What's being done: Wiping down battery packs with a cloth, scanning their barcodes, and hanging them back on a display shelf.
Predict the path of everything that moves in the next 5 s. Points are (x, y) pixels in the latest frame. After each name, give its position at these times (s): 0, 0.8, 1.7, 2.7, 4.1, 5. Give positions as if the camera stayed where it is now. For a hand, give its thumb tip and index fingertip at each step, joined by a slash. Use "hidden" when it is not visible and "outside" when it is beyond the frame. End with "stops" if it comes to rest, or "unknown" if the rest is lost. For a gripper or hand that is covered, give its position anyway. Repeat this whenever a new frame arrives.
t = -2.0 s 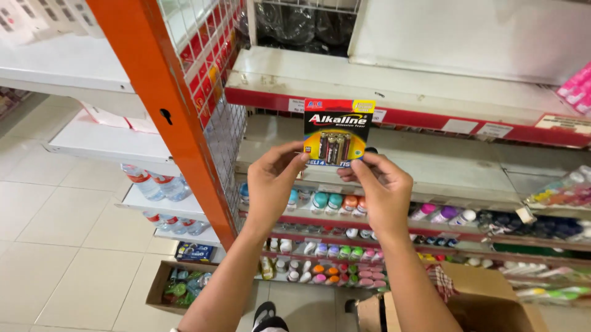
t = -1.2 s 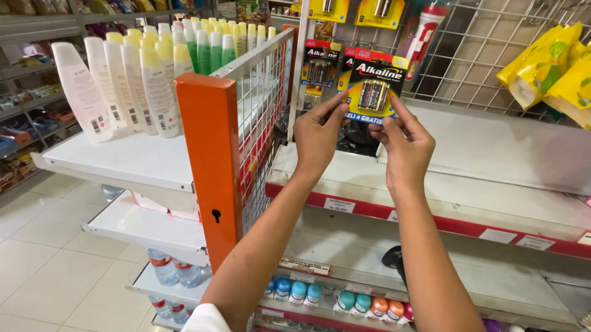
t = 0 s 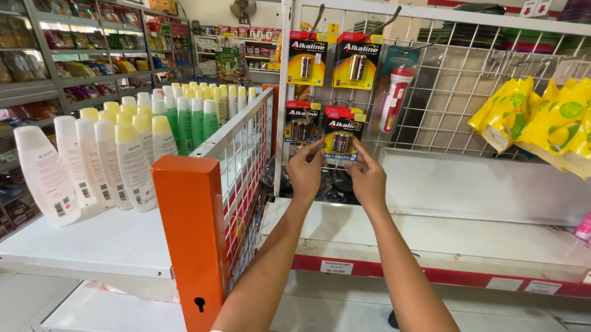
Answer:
Alkaline battery multipack with blue promo strip: (342, 136) (348, 125) hidden hidden hidden hidden
left hand: (322, 149)/(321, 139) (342, 170)/(340, 160) outside outside outside outside
right hand: (353, 165)/(354, 141) (368, 202)/(378, 170) outside outside outside outside

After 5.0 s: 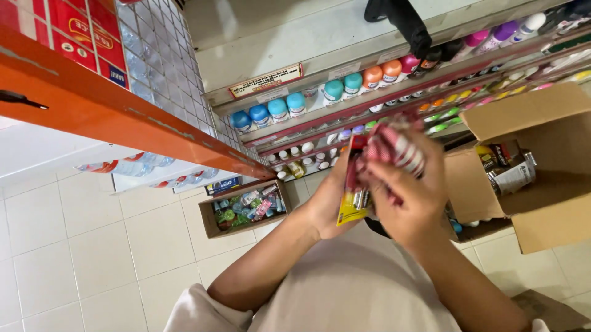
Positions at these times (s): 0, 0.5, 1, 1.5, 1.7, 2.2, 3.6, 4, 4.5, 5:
yellow and black Alkaline two-battery pack: (354, 189) (348, 197) (373, 166) (373, 178) (364, 159) (376, 174) (358, 156) (374, 190) (372, 189) (357, 183)
red and white checked cloth: (392, 157) (410, 182) (411, 163) (429, 159) (394, 179) (443, 150) (421, 195) (441, 191) (452, 175) (407, 185)
left hand: (353, 144)/(394, 157) (361, 142)/(396, 162) (349, 162)/(379, 138) (352, 161)/(389, 142) (334, 155)/(383, 157) (347, 160)/(390, 159) (344, 161)/(366, 158) (377, 193)/(390, 175) (361, 193)/(378, 179) (346, 181)/(378, 199)
right hand: (371, 162)/(381, 150) (362, 207)/(387, 189) (370, 177)/(392, 165) (381, 166)/(395, 155) (356, 197)/(360, 188) (395, 156)/(411, 147) (397, 197)/(396, 184) (404, 187)/(413, 178) (402, 178)/(415, 170) (371, 193)/(374, 188)

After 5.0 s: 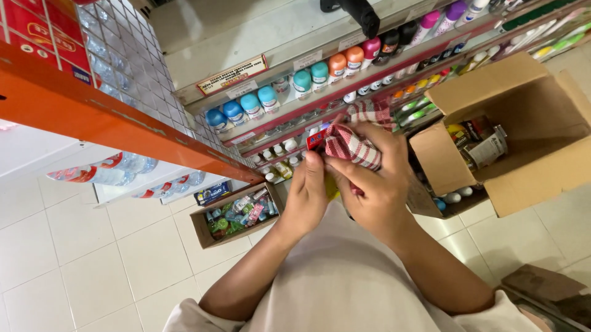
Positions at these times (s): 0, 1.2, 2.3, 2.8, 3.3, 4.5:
yellow and black Alkaline two-battery pack: (323, 157) (337, 171) (329, 167) (364, 120) (442, 106) (456, 99)
red and white checked cloth: (356, 140) (376, 130) (391, 132) (386, 134) (482, 112) (509, 99)
left hand: (311, 155)/(345, 171) (316, 157)/(344, 154) (295, 162)/(328, 150) (342, 132)/(368, 103) (425, 124)/(433, 88) (470, 100)/(436, 74)
right hand: (334, 162)/(333, 154) (343, 146)/(351, 135) (363, 150)/(371, 140) (369, 166)/(377, 149) (438, 138)/(478, 121) (511, 111)/(517, 99)

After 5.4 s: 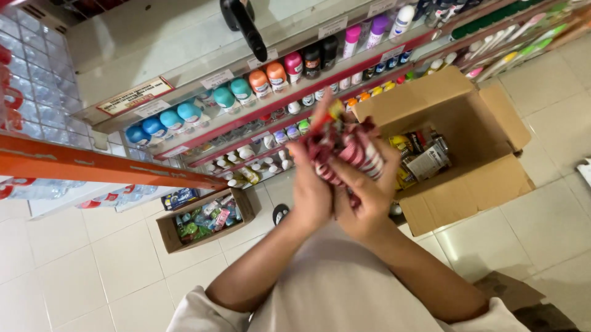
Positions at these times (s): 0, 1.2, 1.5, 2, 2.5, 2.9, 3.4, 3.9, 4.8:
yellow and black Alkaline two-battery pack: (328, 124) (336, 144) (313, 146) (301, 135) (320, 134) (311, 140) (299, 126) (304, 122) (319, 159)
red and white checked cloth: (346, 152) (385, 99) (355, 121) (352, 137) (364, 135) (356, 129) (363, 138) (352, 147) (351, 145)
left hand: (287, 147)/(329, 93) (304, 124)/(339, 121) (298, 117)/(324, 114) (285, 116)/(308, 118) (315, 124)/(328, 133) (306, 126)/(325, 128) (277, 116)/(298, 105) (273, 121)/(292, 104) (293, 125)/(320, 124)
right hand: (335, 169)/(335, 152) (355, 117)/(372, 111) (336, 140)/(345, 128) (334, 157)/(344, 146) (343, 152)/(355, 141) (337, 146)/(339, 135) (339, 150)/(342, 139) (325, 163)/(330, 151) (326, 159)/(339, 137)

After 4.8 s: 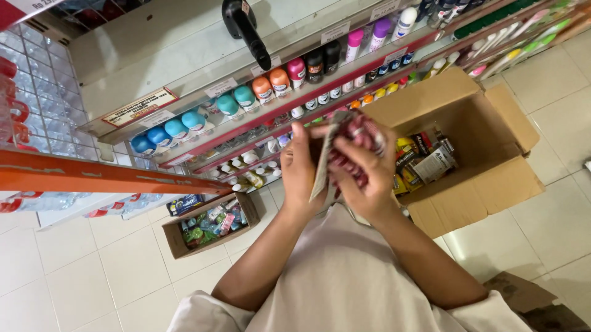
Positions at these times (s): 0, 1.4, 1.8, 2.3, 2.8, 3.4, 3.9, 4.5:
yellow and black Alkaline two-battery pack: (323, 161) (351, 151) (330, 152) (322, 160) (328, 131) (264, 141) (284, 149) (273, 143)
red and white checked cloth: (356, 148) (390, 98) (349, 110) (344, 138) (350, 163) (309, 155) (353, 145) (324, 161)
left hand: (296, 129)/(323, 127) (335, 132)/(367, 122) (315, 126)/(354, 118) (293, 137)/(350, 129) (313, 129)/(298, 107) (245, 143)/(280, 102) (266, 149)/(300, 118) (260, 145)/(270, 108)
right hand: (330, 162)/(344, 140) (360, 118)/(388, 103) (327, 127)/(353, 103) (326, 146)/(344, 123) (372, 120)/(362, 97) (313, 164)/(314, 137) (316, 167)/(362, 128) (309, 174)/(312, 151)

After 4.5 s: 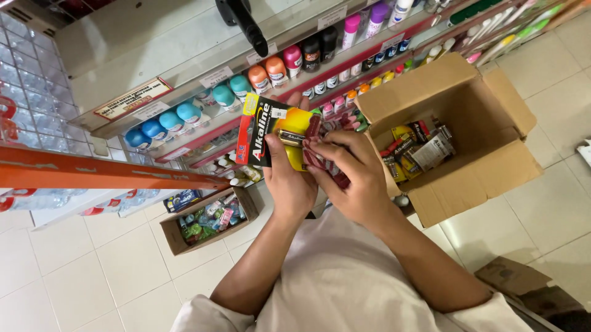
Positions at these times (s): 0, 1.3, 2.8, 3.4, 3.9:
yellow and black Alkaline two-battery pack: (277, 135) (310, 130) (331, 133) (173, 122) (134, 121)
red and white checked cloth: (328, 152) (376, 120) (348, 149) stops
black handheld barcode scanner: (242, 21) (242, 21) (242, 21) (228, 20) (162, 152)
left hand: (264, 137)/(273, 98) (312, 136)/(309, 126) (290, 135)/(320, 133) (190, 147)/(143, 120) (148, 146)/(129, 127)
right hand: (314, 166)/(318, 141) (386, 116)/(391, 102) (326, 117)/(332, 104) (237, 22)/outside (209, 162)/(207, 133)

